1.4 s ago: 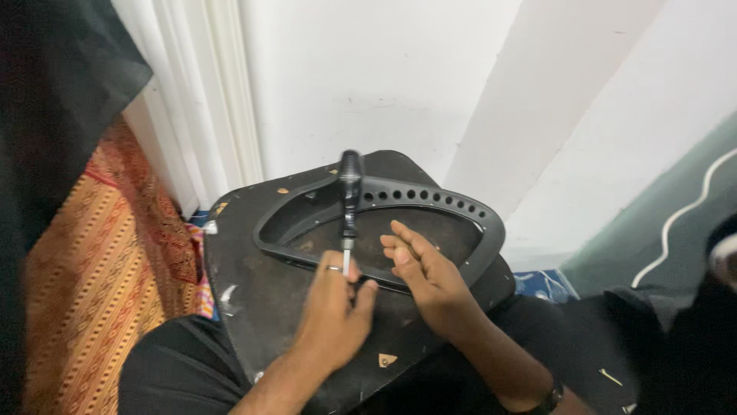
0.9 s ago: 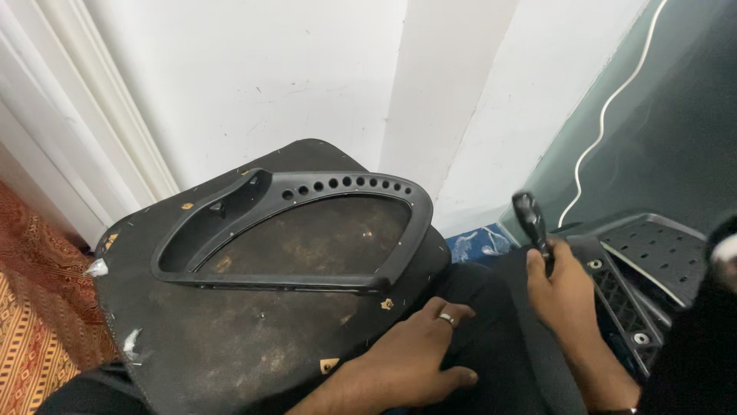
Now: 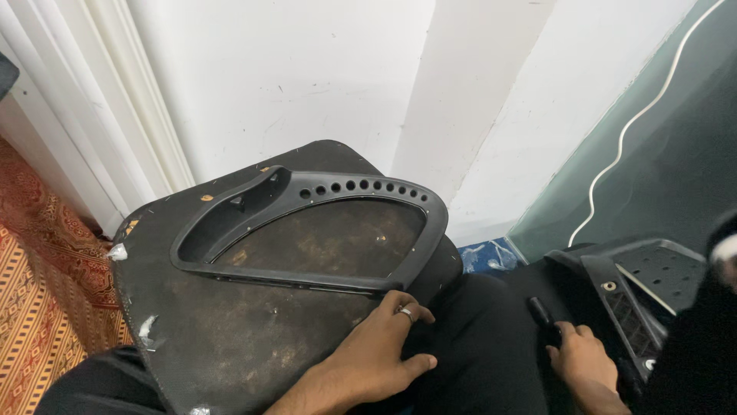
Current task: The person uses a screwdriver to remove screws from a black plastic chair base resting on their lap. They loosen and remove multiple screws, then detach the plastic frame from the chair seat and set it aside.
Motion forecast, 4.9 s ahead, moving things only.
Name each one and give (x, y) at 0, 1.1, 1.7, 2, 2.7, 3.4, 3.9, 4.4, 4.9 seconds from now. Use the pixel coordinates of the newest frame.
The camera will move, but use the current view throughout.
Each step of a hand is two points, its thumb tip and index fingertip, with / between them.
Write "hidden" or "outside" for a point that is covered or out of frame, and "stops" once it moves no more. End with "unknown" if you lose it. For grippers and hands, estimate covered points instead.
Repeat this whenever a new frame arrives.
black-handled screwdriver: hidden hidden hidden hidden (418, 283) (404, 288) (394, 224) (330, 252) (310, 264)
black plastic armrest frame with a row of holes: (311, 195) (311, 195) (311, 195) (311, 195) (311, 195) (295, 202) (278, 239) (274, 239) (274, 233)
left hand: (432, 366)/(427, 322) (464, 355)/(465, 326) (460, 351)/(459, 322) (454, 346)/(453, 321) (424, 305)/(417, 287) (227, 208)/(209, 218) (272, 311)/(255, 326) (267, 300)/(254, 314) (262, 302)/(254, 306)
right hand: (550, 353)/(561, 327) (581, 395)/(586, 369) (590, 373)/(600, 363) (599, 372)/(609, 370) (429, 256)/(407, 253) (367, 286)/(372, 271) (382, 212)/(382, 179) (331, 241)/(356, 184) (304, 268)/(324, 214)

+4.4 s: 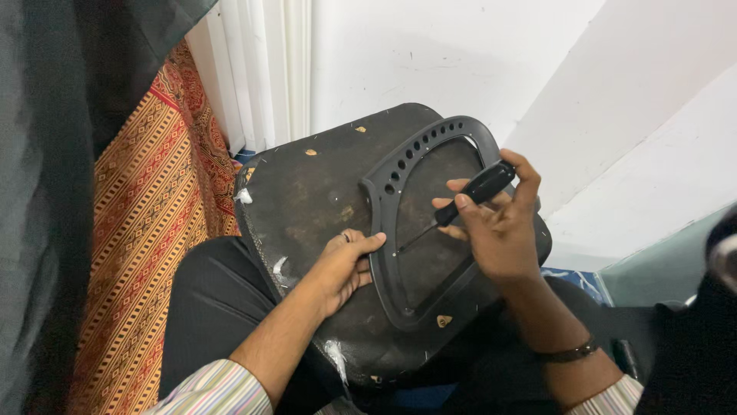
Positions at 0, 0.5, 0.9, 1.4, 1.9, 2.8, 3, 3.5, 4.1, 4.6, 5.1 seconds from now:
black-handled screwdriver: (458, 206) (439, 211) (408, 213) (413, 211) (416, 213) (428, 209) (424, 219) (427, 215) (429, 220) (429, 220) (435, 219)
left hand: (379, 236)/(364, 244) (372, 237)/(361, 240) (367, 240)/(358, 242) (366, 245)/(355, 247) (369, 245)/(359, 244) (372, 249)/(363, 245) (373, 251)/(365, 245) (374, 254)/(365, 245) (383, 263)/(370, 244) (382, 267)/(366, 248) (381, 269)/(369, 247)
right hand: (463, 197)/(504, 150) (430, 214)/(468, 169) (404, 224)/(410, 174) (415, 212)/(414, 171) (414, 216)/(414, 175) (450, 189)/(450, 161) (438, 196)/(438, 171) (454, 195)/(447, 174) (449, 195)/(445, 176) (449, 196)/(445, 175) (456, 194)/(458, 175)

